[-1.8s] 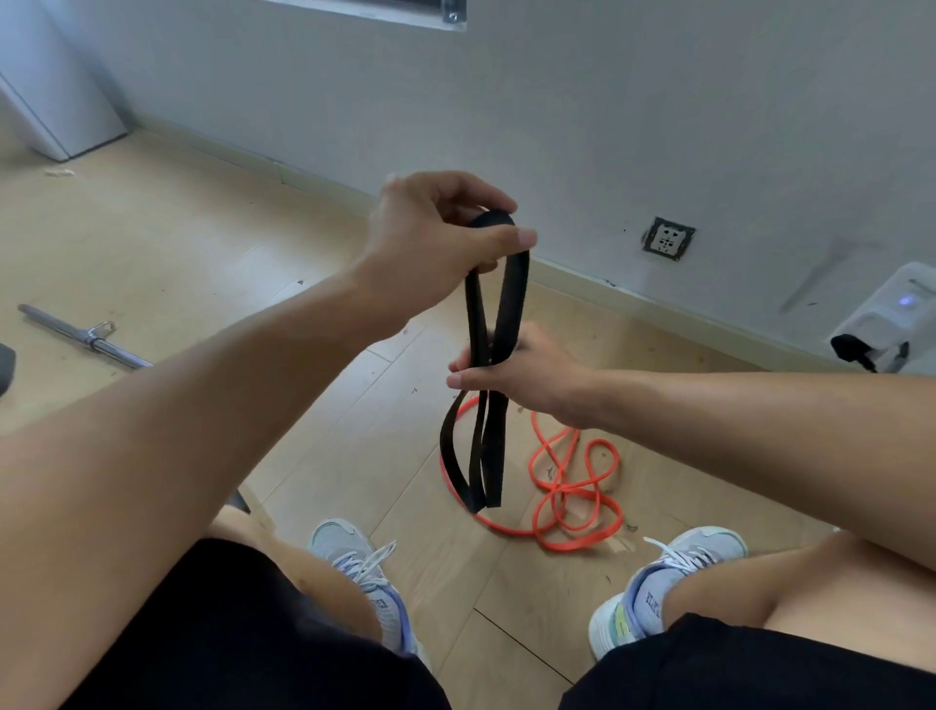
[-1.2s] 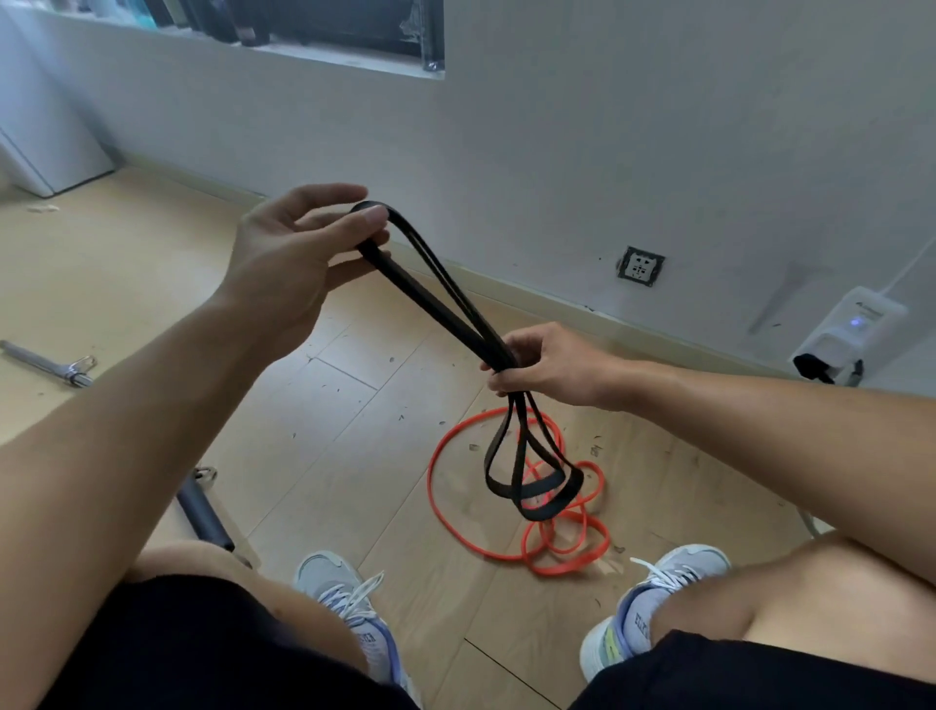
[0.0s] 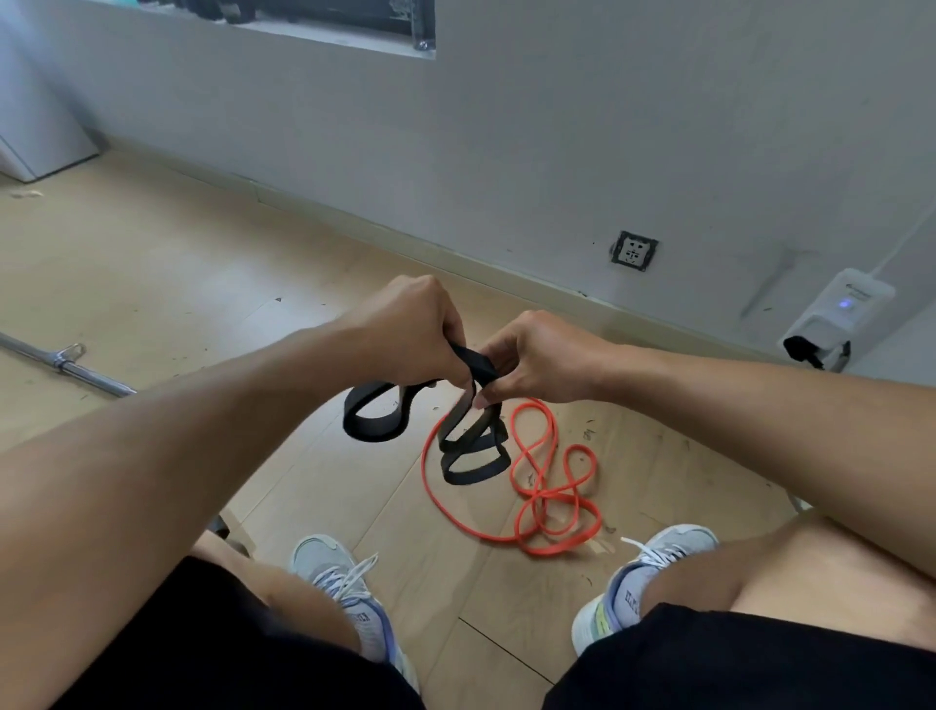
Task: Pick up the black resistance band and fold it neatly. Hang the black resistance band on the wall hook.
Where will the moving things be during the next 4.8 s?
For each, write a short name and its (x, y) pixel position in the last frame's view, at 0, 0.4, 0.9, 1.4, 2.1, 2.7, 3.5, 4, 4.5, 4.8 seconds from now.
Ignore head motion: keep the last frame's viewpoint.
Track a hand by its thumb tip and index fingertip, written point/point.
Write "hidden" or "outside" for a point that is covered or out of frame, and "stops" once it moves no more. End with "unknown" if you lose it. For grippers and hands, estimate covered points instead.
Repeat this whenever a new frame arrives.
black resistance band: (465, 369) (467, 366) (470, 364) (471, 362) (478, 340) (484, 308) (536, 136) hidden hidden hidden
left hand: (468, 378)/(461, 368) (463, 377)/(455, 364) (462, 374)/(458, 362) (465, 372)/(459, 359) (484, 350)/(478, 339) (477, 346)/(468, 324) (529, 125)/(526, 128) unknown
right hand: (475, 402)/(465, 382) (487, 408)/(480, 380) (493, 409)/(494, 397) (490, 409)/(496, 400) (475, 410)/(464, 382) (492, 337)/(490, 317) (555, 144)/(547, 130) unknown

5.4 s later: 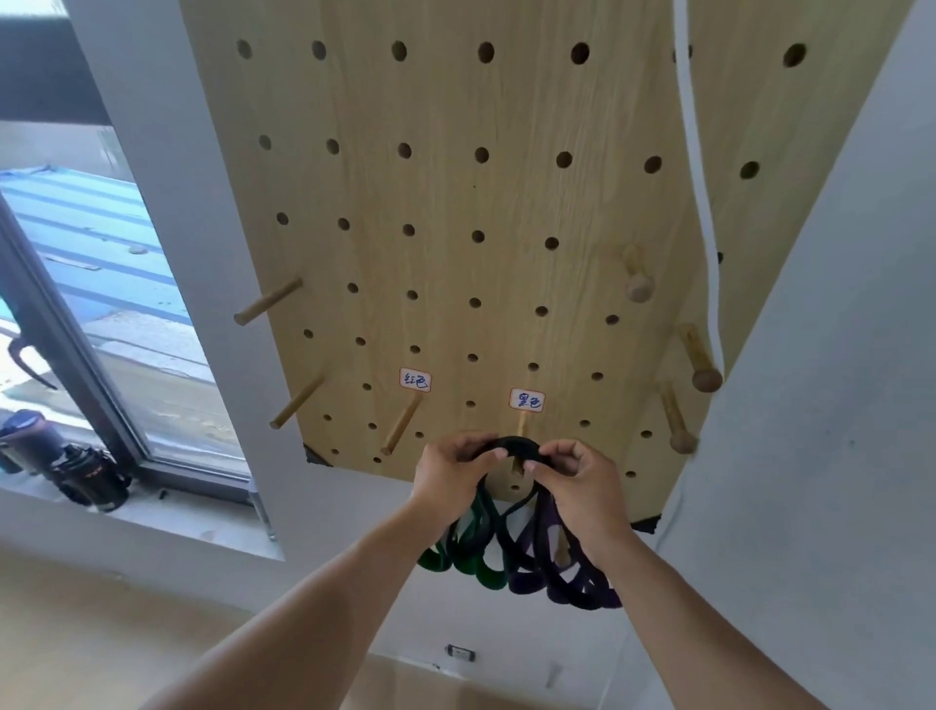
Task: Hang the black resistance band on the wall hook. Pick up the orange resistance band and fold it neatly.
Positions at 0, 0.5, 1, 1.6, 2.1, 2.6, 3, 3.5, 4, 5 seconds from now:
black resistance band: (515, 448) (524, 435) (527, 427) (522, 425) (529, 423) (527, 421) (532, 433) (532, 433) (532, 433) hidden
left hand: (504, 450)/(500, 436) (509, 428)/(509, 422) (511, 420)/(507, 420) (504, 445)/(497, 444) (504, 416)/(503, 415) (498, 444)/(483, 424) (442, 552)/(431, 535) outside outside outside
right hand: (526, 465)/(538, 458) (529, 446)/(543, 442) (530, 435)/(544, 442) (529, 446)/(544, 450) (536, 439)/(550, 442) (572, 450)/(582, 440) (513, 558)/(511, 557) outside outside outside

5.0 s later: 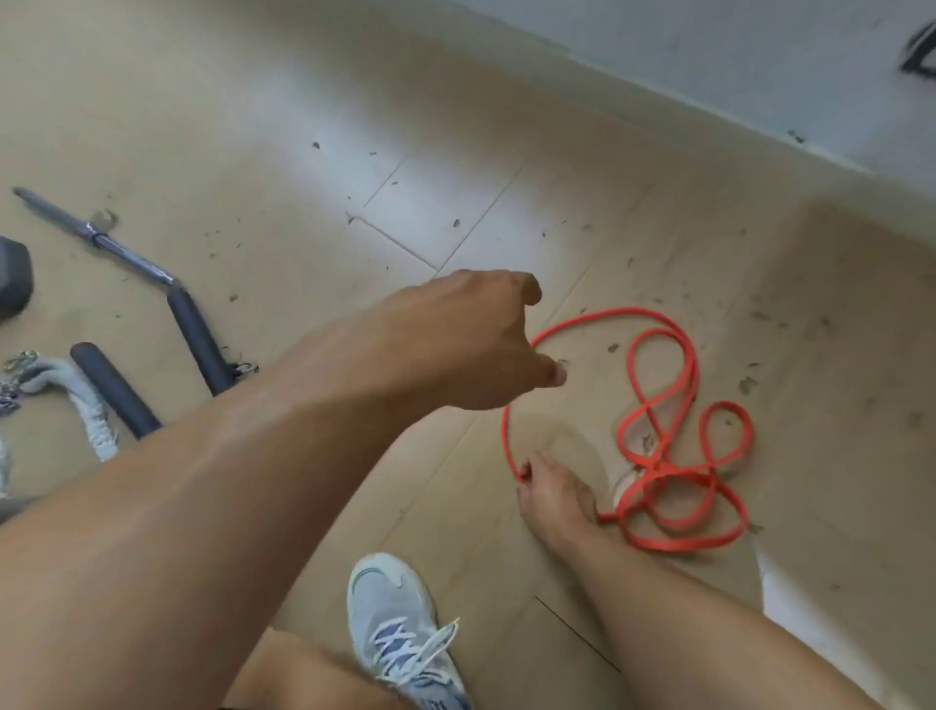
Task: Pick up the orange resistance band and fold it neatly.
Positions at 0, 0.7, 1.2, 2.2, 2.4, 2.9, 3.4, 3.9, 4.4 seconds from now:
orange resistance band: (651, 454) (641, 582) (633, 507) (701, 373) (711, 400) (689, 432) (662, 466) (655, 403) (651, 368)
left hand: (575, 355)/(544, 277) (723, 491)/(651, 431) unknown
right hand: (518, 484)/(522, 472) (622, 492)/(586, 514) (574, 506)/(594, 502) (714, 469)/(684, 411) (739, 500)/(723, 442) (716, 549)/(707, 519) (647, 527)/(691, 471) (670, 533)/(674, 472) (660, 509)/(666, 478)

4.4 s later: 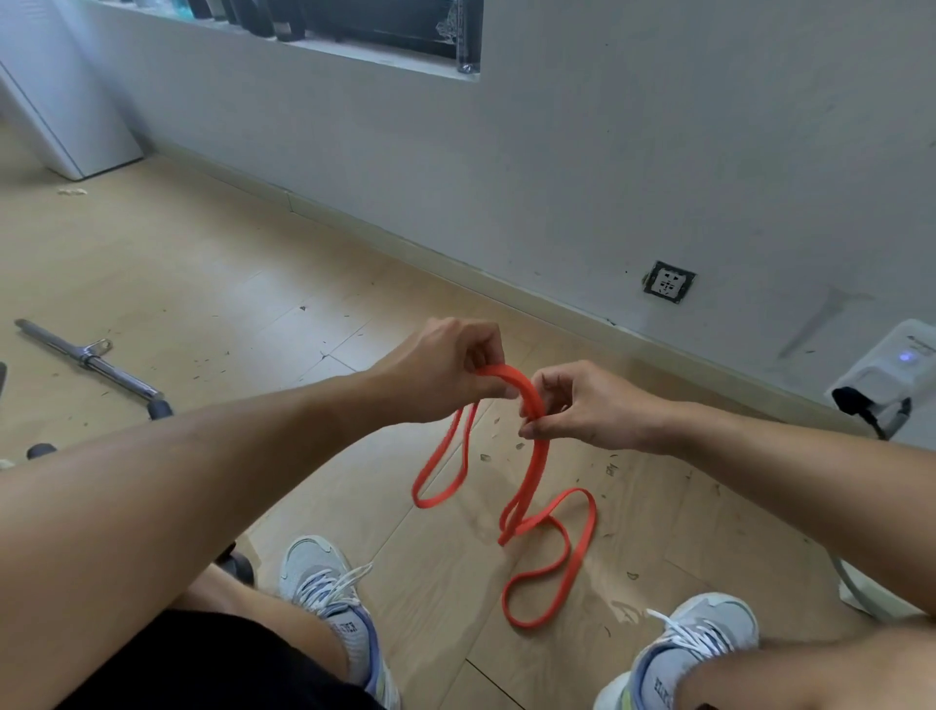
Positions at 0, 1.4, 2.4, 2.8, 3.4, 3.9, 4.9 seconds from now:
orange resistance band: (521, 389) (509, 386) (511, 361) (511, 362) (502, 289) (499, 313) (504, 394)
left hand: (522, 390)/(497, 374) (510, 392)/(499, 384) (501, 343)/(488, 354) (520, 371)/(505, 368) (501, 287)/(486, 302) (519, 319)/(504, 316) (537, 319)/(545, 265)
right hand: (523, 432)/(524, 417) (509, 393)/(520, 365) (519, 396)/(525, 391) (518, 380)/(513, 343) (535, 352)/(540, 337) (521, 346)/(515, 322) (497, 379)/(490, 363)

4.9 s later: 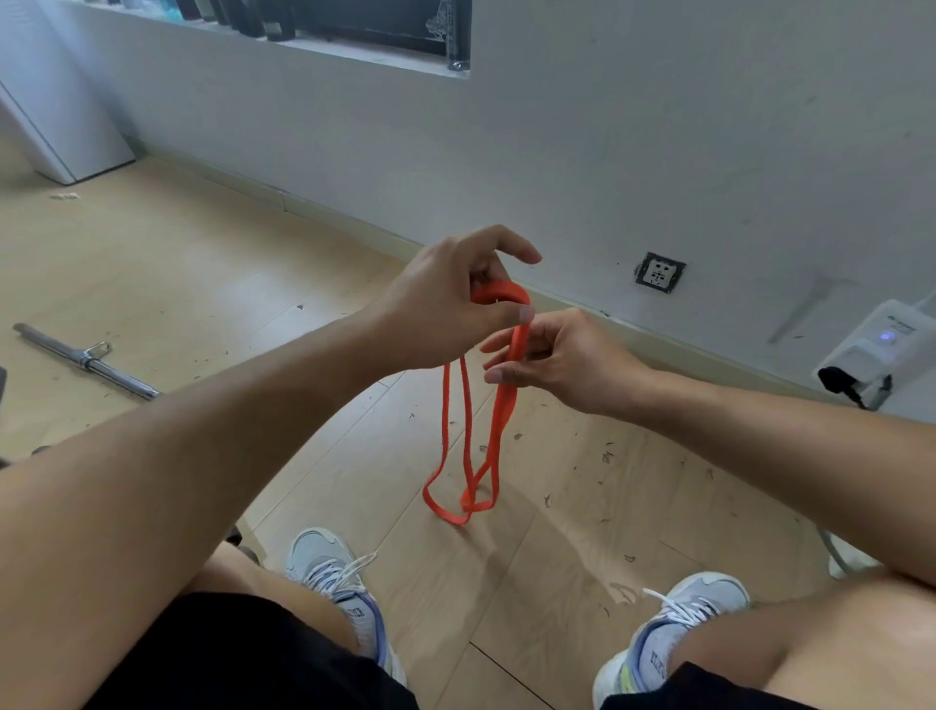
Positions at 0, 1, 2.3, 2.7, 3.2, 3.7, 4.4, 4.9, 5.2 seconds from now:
orange resistance band: (500, 381) (495, 386) (510, 371) (536, 371) (539, 356) (532, 365) (502, 400) (497, 385) (497, 402)
left hand: (530, 307)/(536, 256) (527, 277)/(523, 234) (553, 263)/(543, 219) (479, 285)/(467, 233) (436, 320)/(431, 282) (406, 313)/(418, 288) (501, 422)/(496, 387) (495, 387)/(492, 378) (506, 421)/(490, 397)
right hand: (493, 366)/(486, 352) (494, 354)/(489, 339) (463, 363)/(472, 363) (513, 384)/(523, 374) (528, 375)/(528, 360) (528, 386)/(526, 374) (500, 421)/(504, 393) (497, 422)/(496, 407) (494, 423)/(493, 412)

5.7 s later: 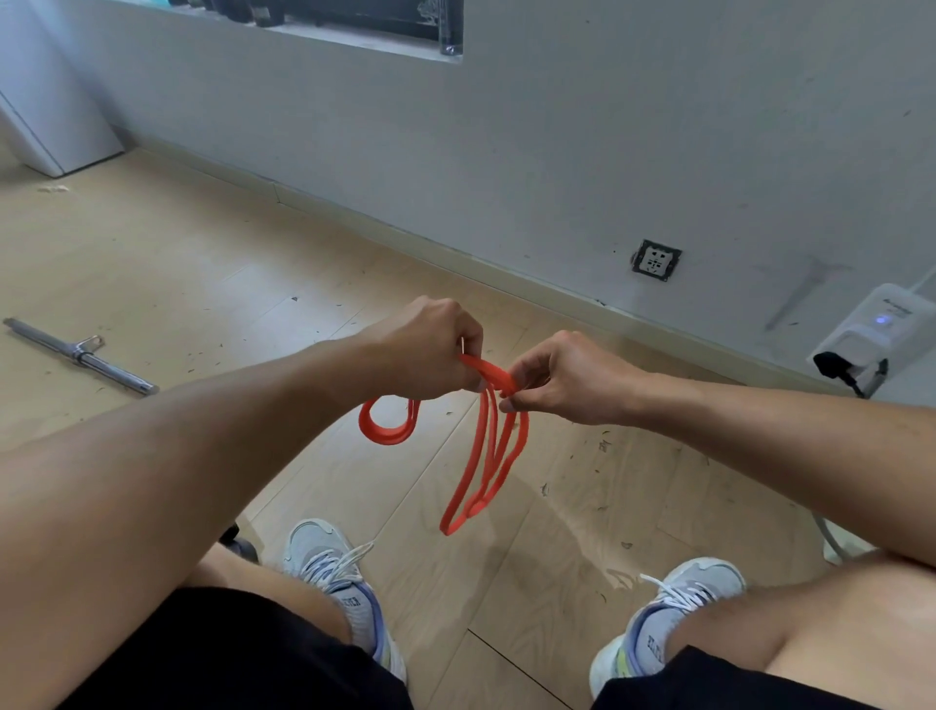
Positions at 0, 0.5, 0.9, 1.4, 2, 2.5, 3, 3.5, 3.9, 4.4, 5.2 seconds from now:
orange resistance band: (488, 376) (487, 364) (490, 359) (483, 367) (484, 369) (483, 365) (479, 362) (482, 355) (478, 350) (471, 327) (471, 331)
left hand: (493, 377)/(475, 372) (497, 367)/(475, 361) (505, 358)/(484, 352) (507, 385)/(486, 359) (493, 374)/(475, 361) (498, 368)/(480, 364) (484, 367)/(470, 363) (498, 358)/(480, 353) (499, 357)/(479, 349) (495, 326)/(479, 326) (480, 330)/(467, 331)
right hand: (500, 400)/(496, 393) (503, 394)/(494, 384) (498, 396)/(489, 385) (485, 391)/(482, 382) (489, 407)/(487, 397) (496, 394)/(490, 383) (503, 392)/(506, 383) (503, 401)/(500, 388) (503, 412)/(501, 401) (524, 433)/(522, 433) (596, 443)/(580, 427)

